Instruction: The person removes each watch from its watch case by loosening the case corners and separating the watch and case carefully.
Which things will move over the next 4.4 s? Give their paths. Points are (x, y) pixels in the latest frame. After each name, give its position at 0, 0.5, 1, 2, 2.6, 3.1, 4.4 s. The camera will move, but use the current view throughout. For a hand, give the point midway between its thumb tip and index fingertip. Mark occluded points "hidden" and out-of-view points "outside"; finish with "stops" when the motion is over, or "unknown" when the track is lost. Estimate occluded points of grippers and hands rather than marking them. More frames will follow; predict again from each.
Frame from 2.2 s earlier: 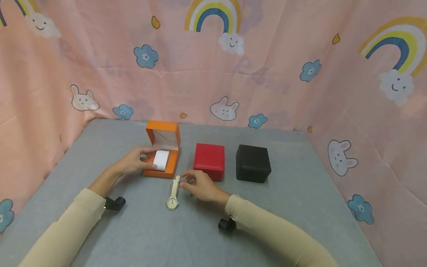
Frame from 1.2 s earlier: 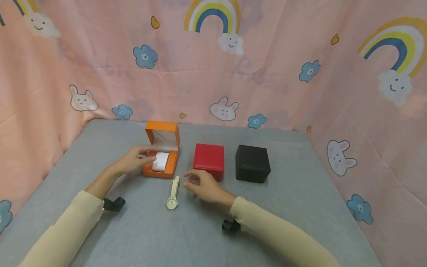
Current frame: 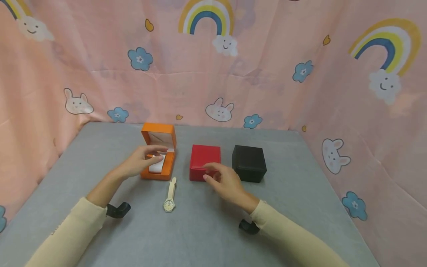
left hand: (172, 154) (182, 155) (190, 157) (202, 153) (204, 155) stops
right hand: (210, 173) (222, 172) (227, 175) (225, 169) (223, 170) (221, 170) (218, 171)

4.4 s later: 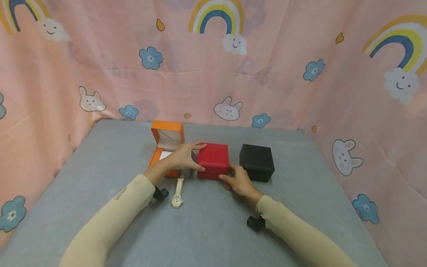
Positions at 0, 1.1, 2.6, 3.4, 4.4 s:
left hand: (213, 156) (213, 152) (214, 144) (213, 139) (211, 131)

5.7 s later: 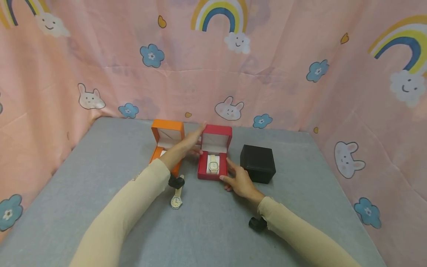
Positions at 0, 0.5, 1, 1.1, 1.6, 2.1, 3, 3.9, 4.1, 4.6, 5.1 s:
left hand: (210, 129) (210, 129) (206, 130) (205, 132) (199, 133) (211, 153) (218, 163) stops

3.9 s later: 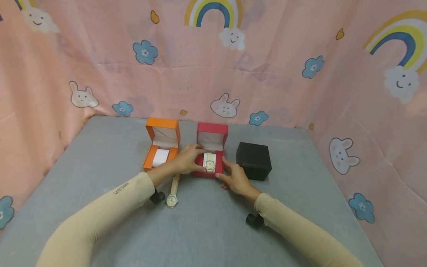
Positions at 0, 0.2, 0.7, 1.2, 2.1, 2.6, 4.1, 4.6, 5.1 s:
cream square-faced watch: (210, 164) (210, 165) (211, 166) (212, 167) (209, 158) (204, 157) (201, 160) stops
white watch cushion: (209, 162) (209, 161) (210, 161) (210, 161) (207, 156) (202, 156) (199, 159) stops
left hand: (213, 160) (213, 159) (215, 159) (215, 160) (212, 153) (207, 153) (203, 156) stops
right hand: (224, 166) (225, 166) (225, 165) (225, 166) (225, 165) (225, 165) (226, 165) (224, 159) (215, 158)

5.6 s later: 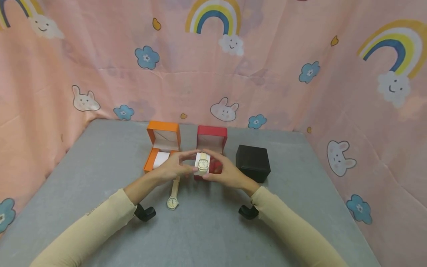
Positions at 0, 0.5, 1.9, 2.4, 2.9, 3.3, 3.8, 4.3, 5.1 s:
cream square-faced watch: (204, 165) (204, 165) (207, 165) (207, 162) (208, 164) (209, 166) (210, 162) (210, 165) (217, 163)
right hand: (209, 163) (205, 162) (209, 163) (208, 162) (207, 164) (208, 165) (211, 161) (212, 157) (220, 155)

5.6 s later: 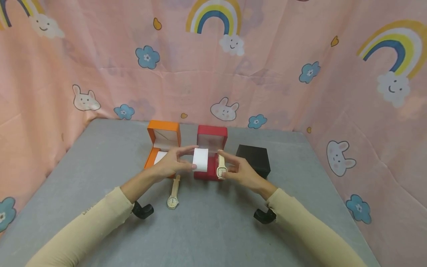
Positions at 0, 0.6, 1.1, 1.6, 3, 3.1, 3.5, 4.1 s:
cream square-faced watch: (222, 171) (226, 177) (228, 181) (229, 185) (227, 205) stops
white watch cushion: (200, 159) (202, 162) (204, 167) (205, 168) (207, 171) (207, 171) (208, 169) (208, 166)
left hand: (204, 156) (205, 159) (207, 164) (208, 164) (210, 167) (211, 167) (211, 166) (212, 162)
right hand: (225, 162) (230, 169) (232, 174) (234, 177) (232, 197) stops

